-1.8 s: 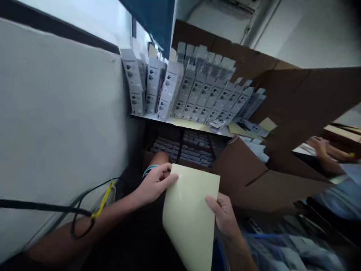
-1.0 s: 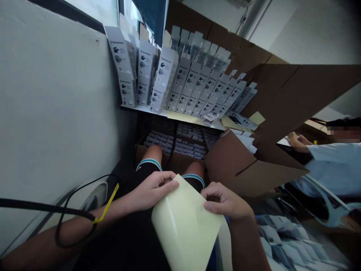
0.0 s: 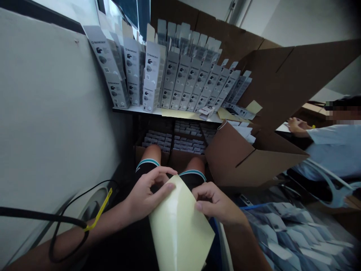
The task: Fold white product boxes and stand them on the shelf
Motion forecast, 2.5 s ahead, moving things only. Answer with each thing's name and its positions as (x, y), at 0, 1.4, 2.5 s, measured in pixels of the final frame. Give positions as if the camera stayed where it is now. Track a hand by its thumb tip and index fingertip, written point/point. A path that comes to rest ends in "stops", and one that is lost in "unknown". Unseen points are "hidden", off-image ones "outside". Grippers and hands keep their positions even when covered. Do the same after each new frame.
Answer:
pale yellow sticker sheet: (179, 224) (168, 235) (186, 114)
left hand: (173, 183)/(175, 174) (169, 198)/(167, 206) (168, 119)/(167, 123)
right hand: (193, 207)/(196, 213) (181, 213)/(187, 227) (214, 106)/(213, 110)

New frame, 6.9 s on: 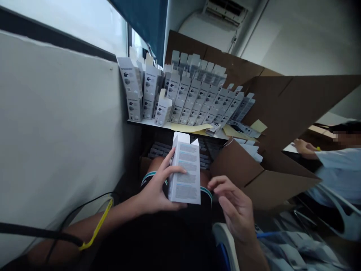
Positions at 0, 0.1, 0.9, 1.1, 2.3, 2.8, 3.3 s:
white product box: (185, 173) (183, 173) (179, 166) (179, 167) (186, 175) (192, 187) (224, 154)
left hand: (184, 209)/(186, 176) (184, 208)/(184, 174) (183, 199)/(181, 169) (183, 200)/(182, 169) (187, 223)/(185, 178) (188, 209)/(193, 188) (212, 174)/(222, 171)
right hand: (217, 198)/(212, 194) (212, 196)/(211, 197) (190, 200)/(185, 197) (190, 202)/(184, 198) (187, 214)/(184, 209) (199, 216)/(196, 211) (221, 160)/(238, 150)

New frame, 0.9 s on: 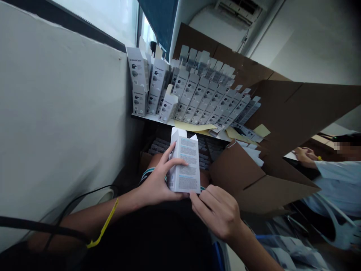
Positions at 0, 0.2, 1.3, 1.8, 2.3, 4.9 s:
white product box: (185, 164) (185, 165) (192, 174) (196, 185) (228, 156) hidden
left hand: (187, 197)/(187, 167) (187, 198)/(188, 168) (191, 221)/(191, 176) (191, 207)/(197, 186) (214, 174)/(225, 172) (184, 179)/(185, 178)
right hand: (194, 198)/(190, 195) (194, 200)/(189, 196) (193, 212)/(189, 207) (202, 215)/(199, 209) (225, 162)/(243, 153) unknown

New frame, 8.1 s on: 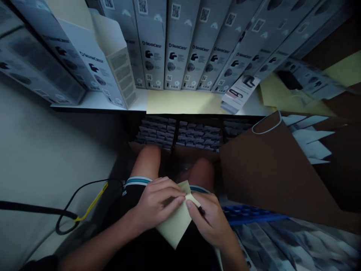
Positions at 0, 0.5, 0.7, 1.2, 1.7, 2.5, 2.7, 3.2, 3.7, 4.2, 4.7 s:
pale yellow sticker sheet: (176, 220) (177, 217) (177, 219) (177, 202) (212, 73) (182, 92) (189, 85) stops
white product box: (110, 72) (110, 72) (110, 72) (110, 72) (110, 72) (110, 72) (110, 72) (110, 72) (110, 72) (102, 70) (180, 143)
left hand: (182, 198)/(188, 198) (179, 193)/(184, 196) (184, 201)/(186, 197) (162, 173)/(162, 180) (139, 170)/(149, 168) (170, 125)/(170, 134) (171, 117)/(171, 125) (178, 163)/(176, 169) (159, 152)/(164, 145) (123, 99)/(82, 72) (186, 198)/(180, 146)
right hand: (186, 201)/(196, 215) (186, 199)/(196, 215) (187, 201)/(194, 215) (198, 196)/(201, 210) (273, 81)/(261, 93) (228, 99)/(265, 90) (234, 114)/(258, 98) (181, 164)/(179, 170) (188, 163)/(186, 170) (198, 160)/(195, 165) (210, 187)/(194, 180)

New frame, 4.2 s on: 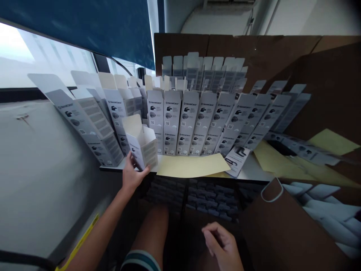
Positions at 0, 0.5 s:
white product box: (142, 148) (186, 207)
left hand: (149, 165)/(132, 150) outside/(185, 210)
right hand: (205, 228)/(203, 237) (210, 259)/(197, 248)

